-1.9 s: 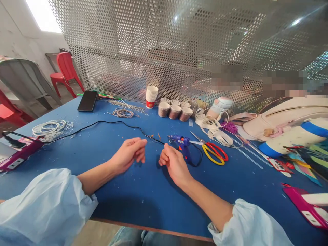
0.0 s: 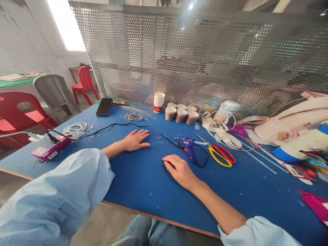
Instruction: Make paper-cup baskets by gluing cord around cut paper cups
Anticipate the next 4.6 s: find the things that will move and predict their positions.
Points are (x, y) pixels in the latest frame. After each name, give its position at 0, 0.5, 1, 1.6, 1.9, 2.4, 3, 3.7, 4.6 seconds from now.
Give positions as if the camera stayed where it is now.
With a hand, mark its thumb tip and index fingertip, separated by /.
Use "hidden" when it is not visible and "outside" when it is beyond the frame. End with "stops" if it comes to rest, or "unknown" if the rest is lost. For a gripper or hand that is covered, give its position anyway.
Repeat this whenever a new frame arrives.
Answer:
red and white paper cup: (159, 98) (159, 98) (161, 99) (162, 99) (163, 94) (170, 101) (167, 152) (165, 156) (163, 154)
left hand: (149, 148)/(150, 138) (142, 102)/(141, 102) (160, 101)/(159, 98) (161, 100)/(160, 97) (163, 94)/(161, 92) (166, 98)/(161, 100) (160, 157)/(163, 153) (162, 161)/(166, 150) (163, 161)/(165, 157)
right hand: (166, 163)/(161, 164) (165, 167)/(160, 167) (162, 172)/(160, 170) (162, 171)/(160, 170) (162, 171)/(159, 170) (168, 165)/(165, 157) (173, 158)/(172, 151) (173, 161)/(169, 153) (173, 162)/(170, 152)

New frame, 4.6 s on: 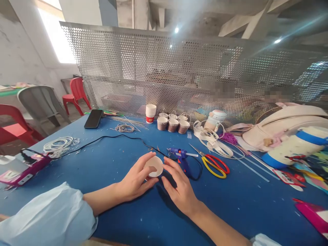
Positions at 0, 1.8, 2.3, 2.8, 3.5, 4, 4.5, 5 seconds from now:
red and white paper cup: (154, 168) hidden (159, 178) stops
ball of brown twine: hidden hidden (218, 101) (142, 125) (112, 125) (118, 129) (139, 142) (128, 129)
blue hot glue gun: (181, 157) (181, 157) (181, 157) (181, 157) (181, 157) (186, 179) (189, 175) (189, 177)
right hand: (165, 177)/(161, 166) (188, 124)/(190, 120) (216, 93)/(212, 94) (140, 130)/(138, 115) (183, 170)/(184, 167) (190, 195)/(190, 192) (188, 191)/(196, 195) (216, 148)/(218, 151)

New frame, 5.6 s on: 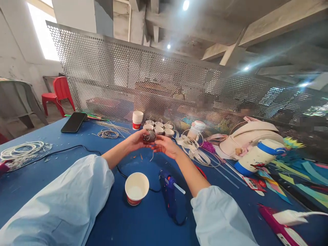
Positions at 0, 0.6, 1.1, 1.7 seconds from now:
ball of brown twine: (149, 136) (138, 137) (153, 141) (152, 148)
left hand: (150, 134)/(153, 131) (136, 132)/(138, 134) (140, 136)/(140, 135) (151, 157)/(156, 148)
right hand: (154, 138)/(153, 137) (170, 138)/(170, 137) unknown

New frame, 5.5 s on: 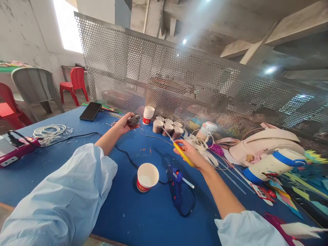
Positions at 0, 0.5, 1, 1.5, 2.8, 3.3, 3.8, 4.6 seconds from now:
ball of brown twine: (133, 121) (141, 127) (147, 132) (147, 134) (153, 140) (155, 142) (154, 139) (153, 134)
red and yellow scissors: (179, 148) (174, 147) (170, 149) (170, 150) (167, 150) (167, 150) (175, 145) (178, 145)
left hand: (135, 115)/(135, 116) (143, 121)/(143, 122) (148, 126)/(149, 126) (147, 129)/(148, 128) (154, 135)/(154, 133) (157, 137)/(156, 136) unknown
right hand: (173, 149)/(174, 143) (169, 147)/(172, 140) (168, 151)/(168, 141) (168, 151)/(169, 142) (167, 150)/(170, 143) (167, 150)/(168, 145) (173, 144)/(176, 140) (172, 142)/(172, 138)

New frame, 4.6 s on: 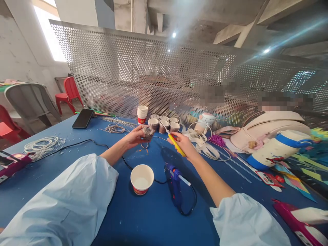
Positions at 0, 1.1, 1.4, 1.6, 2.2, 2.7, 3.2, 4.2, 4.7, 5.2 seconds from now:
ball of brown twine: (147, 133) (157, 144) (157, 145) (157, 145) (156, 145) (156, 146) (140, 135) (130, 132) (124, 129) (118, 128)
red and yellow scissors: (174, 141) (171, 143) (172, 143) (171, 143) (172, 143) (171, 144) (176, 141) (196, 135) (198, 134) (203, 131)
left hand: (145, 137)/(148, 127) (156, 149)/(159, 140) (157, 150)/(160, 141) (157, 150)/(160, 141) (156, 149)/(162, 144) (157, 150)/(163, 144) (142, 128)/(144, 130) (132, 126)/(133, 127) (125, 122)/(126, 123) (117, 120)/(120, 121)
right hand: (166, 139)/(167, 135) (163, 143)/(167, 137) (164, 143)/(168, 137) (164, 144)/(168, 138) (165, 144)/(168, 137) (163, 144)/(167, 138) (172, 134)/(172, 134) (194, 128)/(193, 128) (197, 127)/(197, 127) (198, 129)/(205, 126)

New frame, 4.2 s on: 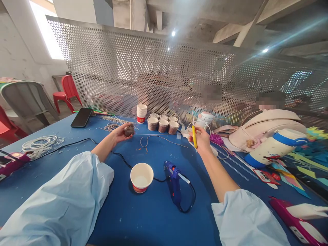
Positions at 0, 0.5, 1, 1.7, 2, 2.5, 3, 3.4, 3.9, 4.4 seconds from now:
ball of brown twine: (129, 131) (123, 128) (117, 127) (107, 125) (113, 124) (131, 120) (144, 124) (148, 124) (147, 124) (142, 135)
red and yellow scissors: (195, 133) (197, 132) (202, 130) (210, 129) (213, 128) (182, 137) (166, 148) (164, 147) (164, 145) (165, 143)
left hand: (131, 124)/(132, 126) (124, 121)/(125, 122) (116, 119)/(119, 120) (106, 118)/(111, 120) (112, 117)/(116, 119) (131, 114)/(134, 116) (144, 117)/(148, 119) (147, 119)/(151, 120) (147, 119)/(148, 119) (148, 128)/(149, 126)
right hand: (193, 127)/(192, 126) (196, 126)/(196, 125) (197, 128)/(204, 125) (206, 128)/(214, 125) (209, 125)/(217, 123) (178, 136)/(179, 129) (165, 148)/(162, 138) (162, 147)/(160, 139) (164, 145)/(162, 137) (165, 142)/(164, 135)

